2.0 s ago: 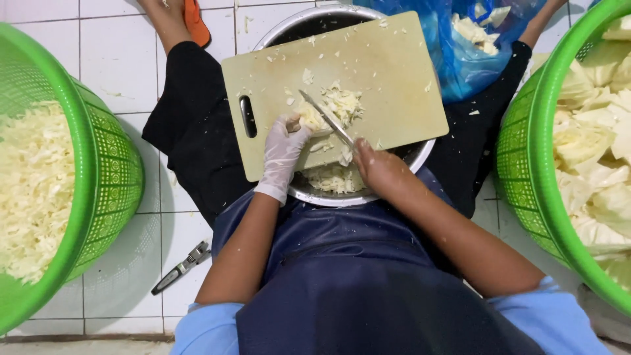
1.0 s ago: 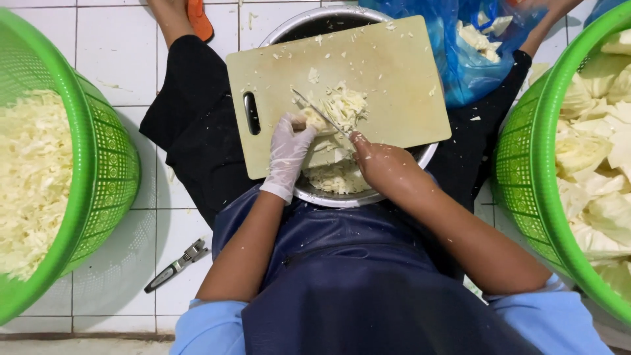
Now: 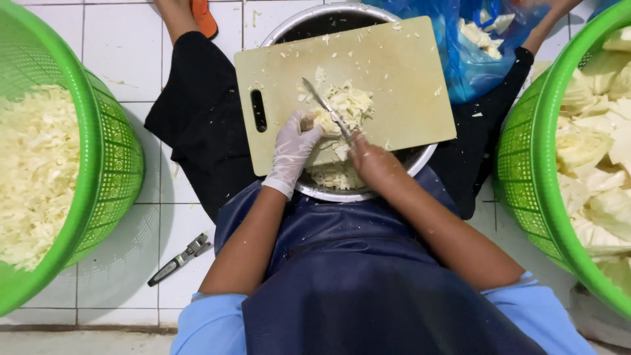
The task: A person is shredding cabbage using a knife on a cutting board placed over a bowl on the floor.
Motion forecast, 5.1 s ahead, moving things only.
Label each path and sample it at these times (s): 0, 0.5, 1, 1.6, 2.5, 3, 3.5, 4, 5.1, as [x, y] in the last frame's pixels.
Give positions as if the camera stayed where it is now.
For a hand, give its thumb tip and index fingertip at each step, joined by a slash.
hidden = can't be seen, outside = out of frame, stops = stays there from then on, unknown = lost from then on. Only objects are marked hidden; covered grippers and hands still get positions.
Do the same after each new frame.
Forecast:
kitchen knife with pale handle: [333, 115] [337, 134] [328, 124] [349, 135] [336, 126] [339, 136] [342, 127] [347, 133] [333, 120]
small cabbage piece with core: [319, 120] [313, 124] [313, 122] [315, 122] [310, 123] [313, 131] [313, 124] [319, 124] [307, 108]
left hand: [327, 127]/[316, 119] [326, 127]/[313, 121] [325, 125]/[314, 120] [322, 133]/[311, 126] [323, 135]/[310, 127] [322, 136]/[312, 129] [320, 134]/[311, 123] [327, 129]/[318, 122] [314, 108]/[306, 99]
right hand: [351, 155]/[353, 136] [361, 174]/[363, 158] [357, 161]/[353, 143] [370, 170]/[375, 155] [354, 162]/[359, 148] [356, 171]/[361, 158] [362, 160]/[367, 144] [369, 172]/[372, 156] [354, 157]/[359, 142]

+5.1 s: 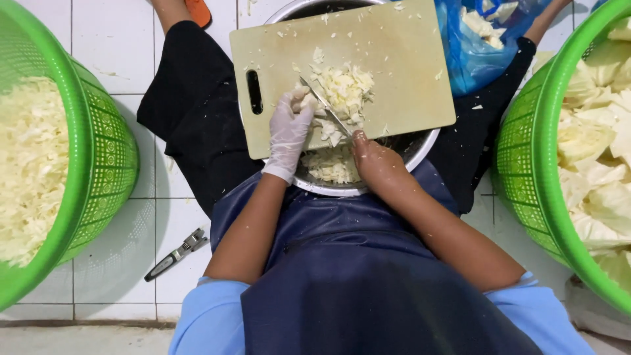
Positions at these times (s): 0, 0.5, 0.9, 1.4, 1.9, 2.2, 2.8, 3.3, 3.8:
kitchen knife with pale handle: [331, 112] [378, 74] [347, 88] [373, 136] [384, 111] [352, 91] [351, 108] [405, 99] [375, 84]
small cabbage piece with core: [305, 101] [299, 98] [285, 89] [293, 88] [456, 1] [483, 27] stops
cabbage wedge: hidden hidden hidden hidden hidden hidden hidden outside [339, 112]
left hand: [312, 100]/[304, 91] [307, 106]/[298, 98] [289, 97]/[275, 88] [295, 95]/[282, 82] [461, 17]/outside [630, 53]/outside outside [418, 29]/outside [323, 99]/[314, 57]
right hand: [353, 151]/[358, 135] [402, 113]/[405, 93] [383, 101]/[388, 95] [410, 141]/[411, 141] [405, 135]/[399, 119] [395, 136]/[390, 117] [400, 143]/[398, 127] [421, 132]/[416, 119] [376, 114]/[380, 103]

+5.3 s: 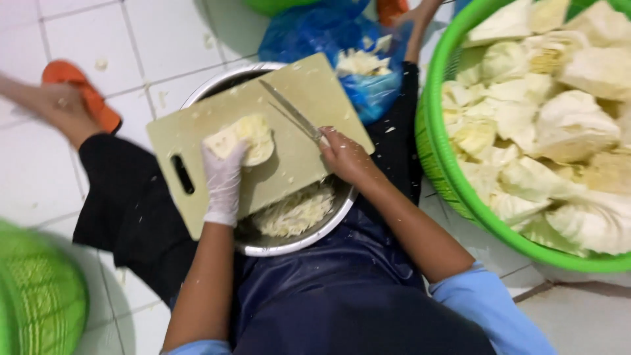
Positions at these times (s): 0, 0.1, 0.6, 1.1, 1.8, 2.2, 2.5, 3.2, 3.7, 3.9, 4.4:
kitchen knife with pale handle: [299, 118] [300, 118] [305, 119] [287, 127] [376, 53] [475, 6] [535, 21] [589, 7] outside [356, 62] [295, 121]
cabbage wedge: [245, 140] [246, 143] [257, 142] [261, 129] [264, 138] [280, 153] [276, 151] [269, 151] [272, 156] [265, 152] [253, 155]
left hand: [258, 136]/[228, 133] [257, 131]/[229, 128] [262, 135]/[246, 123] [258, 125]/[261, 112] [258, 135]/[251, 124] [279, 154]/[260, 138] [274, 153]/[254, 136] [266, 151]/[248, 138] [254, 137]/[274, 144] [249, 121]/[261, 141] [228, 118]/[239, 123]
right hand: [320, 144]/[320, 127] [320, 141]/[321, 128] [323, 146]/[325, 130] [304, 156]/[303, 136] [371, 97]/[377, 81] [446, 53]/[461, 32] [497, 61]/[512, 43] outside [496, 20]/[511, 3] [364, 112]/[368, 85] [313, 149]/[314, 116]

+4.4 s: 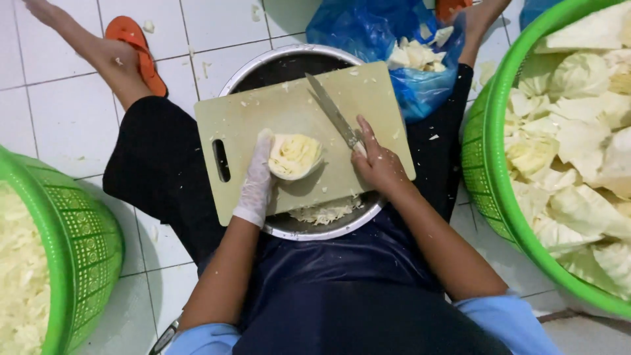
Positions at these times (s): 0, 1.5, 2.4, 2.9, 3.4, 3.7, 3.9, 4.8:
kitchen knife with pale handle: [339, 120] [327, 150] [322, 148] [322, 150] [316, 144] [322, 147] [315, 145] [312, 144]
left hand: [274, 117]/[281, 118] [314, 160]/[279, 130] [314, 158]/[277, 133] [310, 164]/[279, 133] [311, 160]/[280, 132] [310, 164]/[280, 134] [310, 162]/[281, 134] [302, 164]/[278, 133]
right hand: [354, 153]/[360, 117] [352, 184]/[358, 173] [351, 183]/[351, 167] [346, 186]/[347, 171] [336, 180]/[339, 165] [350, 185]/[352, 166] [337, 180]/[340, 162] [333, 180]/[335, 165]

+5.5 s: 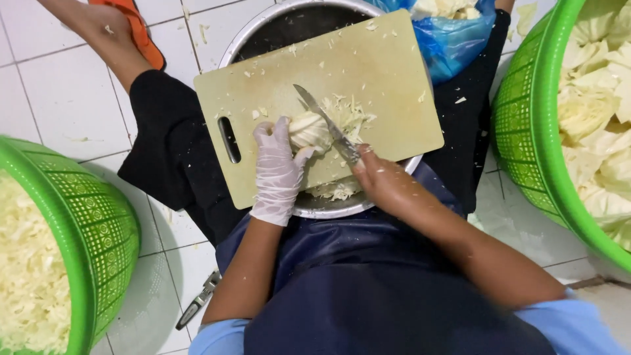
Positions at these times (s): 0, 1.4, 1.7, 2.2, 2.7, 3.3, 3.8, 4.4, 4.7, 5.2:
kitchen knife with pale handle: [333, 131] [326, 135] [338, 127] [322, 127] [338, 109] [371, 104] [342, 122] [338, 116] [318, 110] [325, 114]
cabbage wedge: [307, 131] [304, 129] [306, 132] [293, 122] [248, 94] [315, 119] [316, 134] [312, 129] stops
left hand: [314, 149]/[287, 116] [315, 148]/[284, 121] [314, 153]/[287, 119] [308, 137]/[278, 112] [280, 94]/[235, 81] [328, 131]/[313, 108] [335, 155]/[296, 110] [329, 145]/[290, 108] [327, 146]/[294, 115] [322, 148]/[288, 116]
right hand: [356, 172]/[358, 152] [344, 176]/[347, 160] [360, 165]/[363, 143] [344, 162]/[347, 148] [385, 126]/[390, 121] [400, 153]/[402, 131] [373, 164]/[373, 143] [368, 158]/[372, 139] [350, 146]/[352, 133] [350, 148]/[355, 131]

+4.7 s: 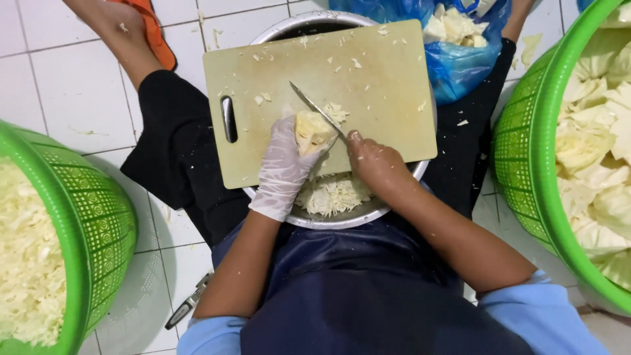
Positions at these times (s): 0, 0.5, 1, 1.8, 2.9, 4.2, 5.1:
kitchen knife with pale handle: [323, 114] [330, 119] [328, 125] [320, 126] [307, 116] [320, 120] [310, 130]
cabbage wedge: [313, 131] [312, 130] [309, 133] [304, 131] [304, 129] [307, 133] [306, 147]
left hand: [330, 149]/[300, 117] [325, 150]/[294, 118] [322, 155]/[290, 120] [318, 149]/[291, 124] [317, 150]/[289, 123] [311, 151]/[297, 123] [319, 170]/[298, 139]
right hand: [352, 150]/[355, 139] [352, 152]/[358, 136] [346, 161]/[352, 143] [348, 168]/[354, 156] [333, 160]/[334, 144] [354, 159]/[349, 141] [345, 172]/[343, 154]

